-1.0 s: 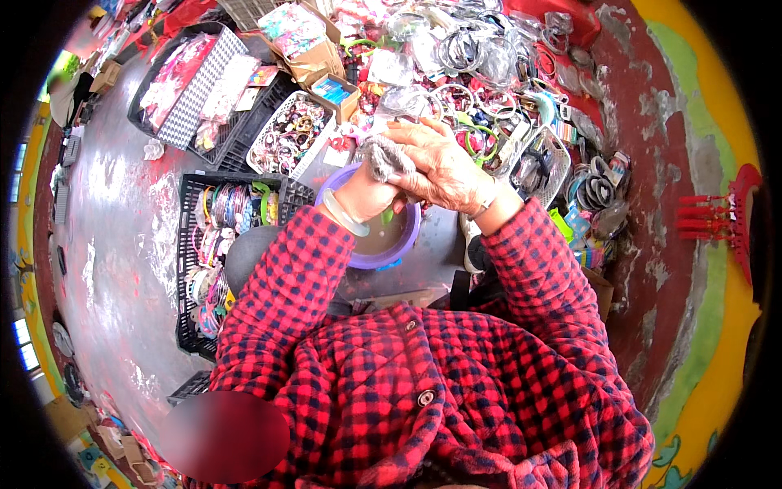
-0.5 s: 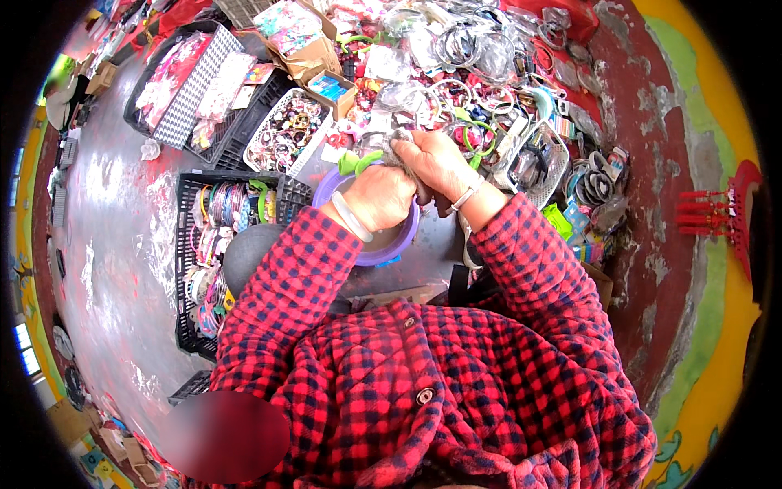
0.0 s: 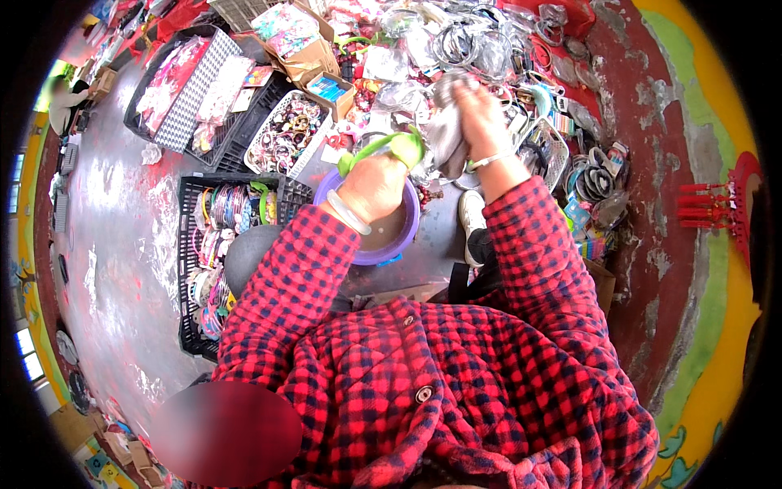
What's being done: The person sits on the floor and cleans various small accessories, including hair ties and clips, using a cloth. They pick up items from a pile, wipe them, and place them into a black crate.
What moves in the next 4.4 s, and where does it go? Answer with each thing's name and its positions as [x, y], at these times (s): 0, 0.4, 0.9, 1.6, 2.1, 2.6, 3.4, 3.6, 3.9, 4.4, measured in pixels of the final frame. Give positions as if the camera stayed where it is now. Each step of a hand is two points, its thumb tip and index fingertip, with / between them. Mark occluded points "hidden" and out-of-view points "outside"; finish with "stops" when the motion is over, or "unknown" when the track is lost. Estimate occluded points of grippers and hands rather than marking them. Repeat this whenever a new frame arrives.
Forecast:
green headband with bow: [389, 145] [389, 144] [389, 143] [359, 123] [339, 113] [331, 105] [352, 120] [353, 128] [357, 98] [336, 122]
grey cloth: [445, 125] [388, 148] [436, 133] [386, 117] [358, 143] [408, 155] [388, 162] [392, 167] [397, 170] [423, 124]
left hand: [404, 173]/[402, 171] [415, 163]/[421, 163] [403, 165]/[407, 157] [386, 139]/[393, 113] [335, 113]/[357, 102] [283, 105]/[299, 92] [339, 113]/[346, 102] [336, 112]/[346, 105] [369, 114]/[387, 115] [316, 108]/[337, 103]
right hand: [451, 89]/[445, 90] [393, 149]/[392, 139] [442, 91]/[438, 90] [393, 140]/[387, 116] [387, 162]/[361, 135] [413, 131]/[403, 120] [390, 171]/[390, 154] [393, 169]/[387, 154] [389, 147]/[388, 143] [439, 100]/[427, 95]

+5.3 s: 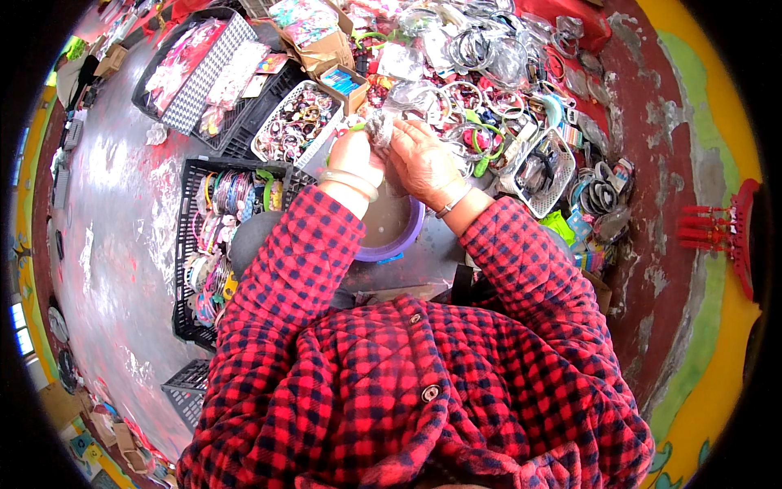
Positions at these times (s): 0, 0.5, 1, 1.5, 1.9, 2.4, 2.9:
green headband with bow: [358, 126] [383, 146] [373, 128] [382, 126] [400, 130] [406, 160] [414, 189]
grey cloth: [382, 131] [402, 138] [458, 119] [420, 146] [454, 134] [408, 124] [402, 134]
left hand: [376, 124]/[380, 117] [361, 115]/[375, 114] [354, 111]/[364, 116] [397, 130]/[408, 120] [369, 108]/[387, 108] [397, 132]/[410, 124] [428, 161]/[444, 160]
right hand: [399, 151]/[393, 128] [417, 150]/[402, 124] [470, 96]/[466, 82] [425, 115]/[423, 121] [467, 101]/[452, 106] [413, 126]/[417, 124] [417, 132]/[431, 135]

